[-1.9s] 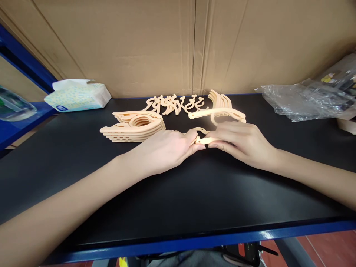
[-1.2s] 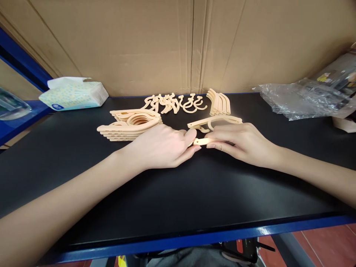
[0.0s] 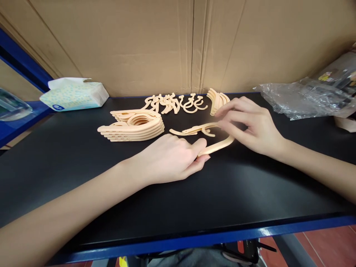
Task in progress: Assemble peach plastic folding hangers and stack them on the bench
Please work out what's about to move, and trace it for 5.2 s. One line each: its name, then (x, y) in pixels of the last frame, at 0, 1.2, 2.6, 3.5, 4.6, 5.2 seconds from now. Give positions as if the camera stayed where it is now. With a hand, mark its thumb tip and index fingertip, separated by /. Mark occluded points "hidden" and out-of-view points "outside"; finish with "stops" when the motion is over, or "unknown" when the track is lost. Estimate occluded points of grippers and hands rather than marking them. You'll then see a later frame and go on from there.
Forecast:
peach plastic folding hanger: (211, 138) (217, 150) (217, 151) (211, 146) (206, 148) (216, 169)
left hand: (203, 155)/(191, 157) (204, 160)/(211, 153) (213, 166)/(210, 163) (269, 175)/(240, 154) (186, 158)/(198, 154) (195, 157)/(198, 153)
right hand: (218, 126)/(220, 133) (215, 128)/(211, 129) (215, 127)/(210, 129) (215, 128)/(212, 133) (217, 139)/(212, 145) (218, 135)/(207, 139)

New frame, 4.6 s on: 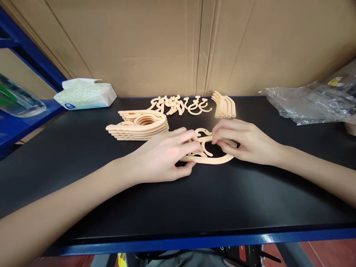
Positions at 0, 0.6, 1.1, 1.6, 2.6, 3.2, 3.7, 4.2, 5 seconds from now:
peach plastic folding hanger: (210, 149) (219, 171) (218, 163) (205, 152) (198, 144) (198, 148) (199, 147) (198, 145) (200, 143)
small peach hanger end piece: (197, 132) (192, 134) (204, 134) (226, 133) hidden (241, 148) (242, 144) (235, 138) (230, 127)
left hand: (190, 159)/(201, 156) (199, 157)/(202, 154) (204, 164)/(210, 159) (200, 154)/(198, 150) (203, 157)/(196, 144) (204, 160)/(194, 141) (197, 150)/(200, 142) (189, 145)/(200, 140) (204, 158)/(203, 159)
right hand: (221, 141)/(216, 147) (222, 137)/(211, 141) (222, 137)/(212, 142) (228, 143)/(231, 147) (224, 144)/(219, 146) (229, 158)/(225, 158) (241, 147)/(239, 149) (234, 141)/(241, 144) (228, 132)/(229, 139)

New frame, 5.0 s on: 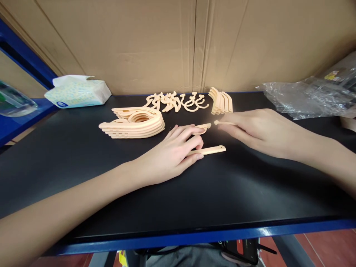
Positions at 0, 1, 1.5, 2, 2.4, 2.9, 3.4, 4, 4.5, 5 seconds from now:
small peach hanger end piece: (225, 123) (229, 135) (226, 135) (226, 136) (230, 137) (229, 135) (229, 137) (228, 139) (228, 140) (228, 142)
left hand: (200, 155)/(199, 156) (197, 149)/(200, 147) (196, 147)/(199, 149) (197, 148)/(200, 148) (196, 149)/(201, 149) (198, 151)/(199, 151) (196, 149)/(199, 150) (196, 149)/(199, 151) stops
right hand: (223, 128)/(225, 135) (217, 143)/(235, 147) (216, 142)/(230, 143) (217, 141)/(234, 143) (216, 144)/(235, 146) (215, 144)/(238, 145) (216, 146)/(232, 147) (217, 145)/(230, 146) (217, 146)/(233, 147) (217, 148)/(230, 144)

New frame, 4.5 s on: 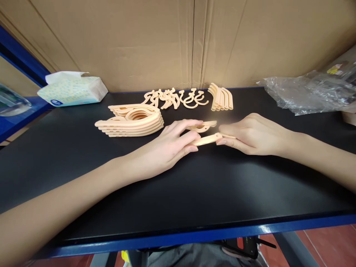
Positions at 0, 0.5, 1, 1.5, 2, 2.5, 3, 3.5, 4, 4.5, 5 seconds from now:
peach plastic folding hanger: (197, 133) (198, 136) (198, 138) (197, 138) (197, 138) (194, 140) (194, 144) stops
small peach hanger end piece: (229, 136) (229, 139) (230, 141) (230, 141) (230, 142) (234, 148) (231, 150) (216, 145) (213, 150) (208, 152) (210, 155)
left hand: (197, 147)/(199, 148) (197, 149)/(198, 151) (197, 151)/(197, 153) (197, 152)/(199, 154) (197, 152)/(198, 153) (199, 157)/(203, 142) (205, 171)/(203, 135) (207, 173)/(204, 131) (207, 172)/(202, 122) stops
right hand: (217, 143)/(234, 144) (217, 145)/(231, 141) (217, 146)/(232, 143) (217, 146)/(235, 145) (217, 147)/(237, 147) (221, 153)/(244, 151) (230, 164)/(228, 165) (225, 163)/(218, 167) (221, 173)/(217, 165) (219, 172)/(211, 152) (219, 167)/(211, 157)

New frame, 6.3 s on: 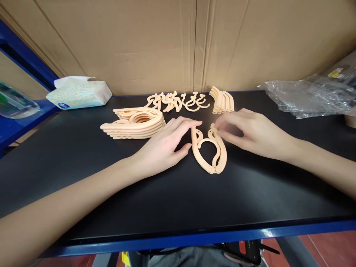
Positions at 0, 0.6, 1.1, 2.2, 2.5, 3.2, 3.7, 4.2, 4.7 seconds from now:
peach plastic folding hanger: (209, 150) (208, 152) (206, 143) (158, 100) (134, 108) (136, 115) stops
small peach hanger end piece: (214, 138) (193, 141) (192, 134) hidden hidden hidden hidden hidden hidden
left hand: (189, 143)/(203, 126) (203, 171)/(204, 125) (197, 161)/(205, 124) (156, 115)/(155, 87) (123, 118)/(125, 95) (119, 125)/(129, 103) (122, 124)/(131, 103) (121, 125)/(129, 103) (118, 128)/(127, 102)
right hand: (219, 133)/(217, 132) (213, 135)/(213, 132) (213, 134)/(226, 142) (232, 103)/(217, 127) (226, 109)/(216, 131) (221, 114)/(215, 133) stops

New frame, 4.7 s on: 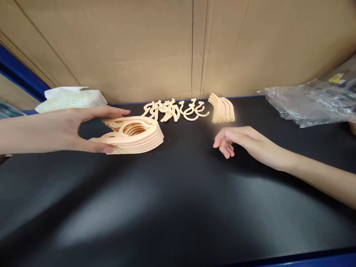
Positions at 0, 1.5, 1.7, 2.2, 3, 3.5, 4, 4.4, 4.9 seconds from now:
curved peach hanger arm: (231, 106) (231, 106) (231, 106) (231, 106) (231, 106) (234, 104) (234, 104) (234, 106) (239, 108)
right hand: (221, 131)/(218, 150) (220, 132)/(217, 150) (215, 140)/(216, 153) (214, 148)/(208, 146) (231, 120)/(227, 118) (236, 116)/(234, 113) (233, 117)/(228, 115) (235, 116)/(242, 113) (248, 114)/(254, 117)

